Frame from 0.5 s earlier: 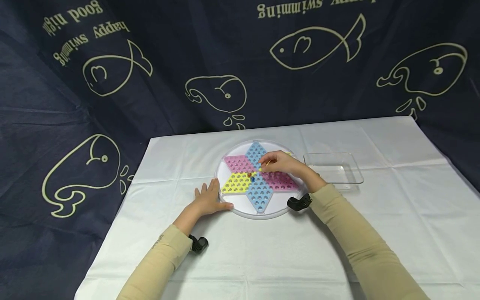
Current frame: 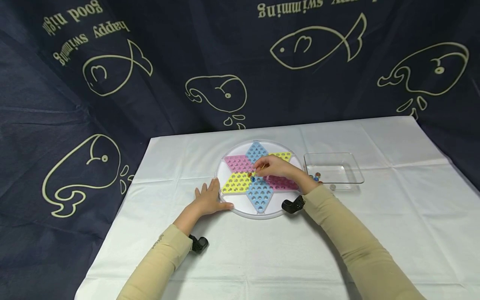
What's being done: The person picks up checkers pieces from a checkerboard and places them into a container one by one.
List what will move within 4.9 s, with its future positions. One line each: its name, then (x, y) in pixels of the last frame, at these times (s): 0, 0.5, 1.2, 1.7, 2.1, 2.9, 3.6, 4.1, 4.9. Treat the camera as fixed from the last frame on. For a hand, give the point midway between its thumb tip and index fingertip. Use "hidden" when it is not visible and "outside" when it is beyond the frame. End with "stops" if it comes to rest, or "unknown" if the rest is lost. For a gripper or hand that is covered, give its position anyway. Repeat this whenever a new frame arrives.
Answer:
blue glass marble: (253, 179) (253, 179) (253, 181) (253, 181) (254, 179) (255, 170) (262, 166) (270, 161) (291, 153)
right hand: (259, 172) (258, 179) (257, 183) (256, 184) (257, 182) (258, 174) (264, 168) (273, 162) (293, 155)

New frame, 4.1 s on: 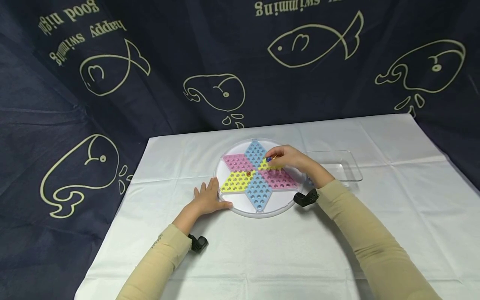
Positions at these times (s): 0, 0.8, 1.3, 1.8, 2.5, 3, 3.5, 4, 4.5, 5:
blue glass marble: (269, 159) (289, 152) (303, 150) (314, 152) (322, 156) (322, 157) (318, 175) stops
right hand: (272, 161) (291, 153) (305, 151) (316, 152) (324, 157) (324, 159) (324, 157) (308, 154) (286, 155) (272, 160)

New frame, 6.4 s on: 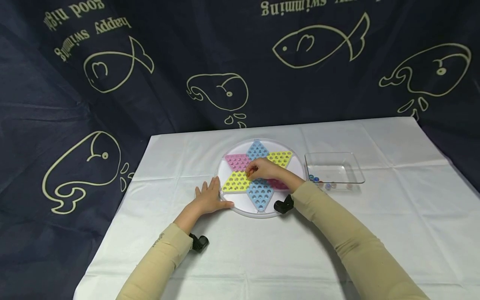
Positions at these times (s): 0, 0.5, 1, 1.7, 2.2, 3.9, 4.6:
red glass marble: (249, 174) (247, 175) (248, 175) (256, 167) (267, 161) (303, 148) hidden
right hand: (252, 177) (251, 179) (252, 181) (259, 172) (270, 164) (307, 150) unknown

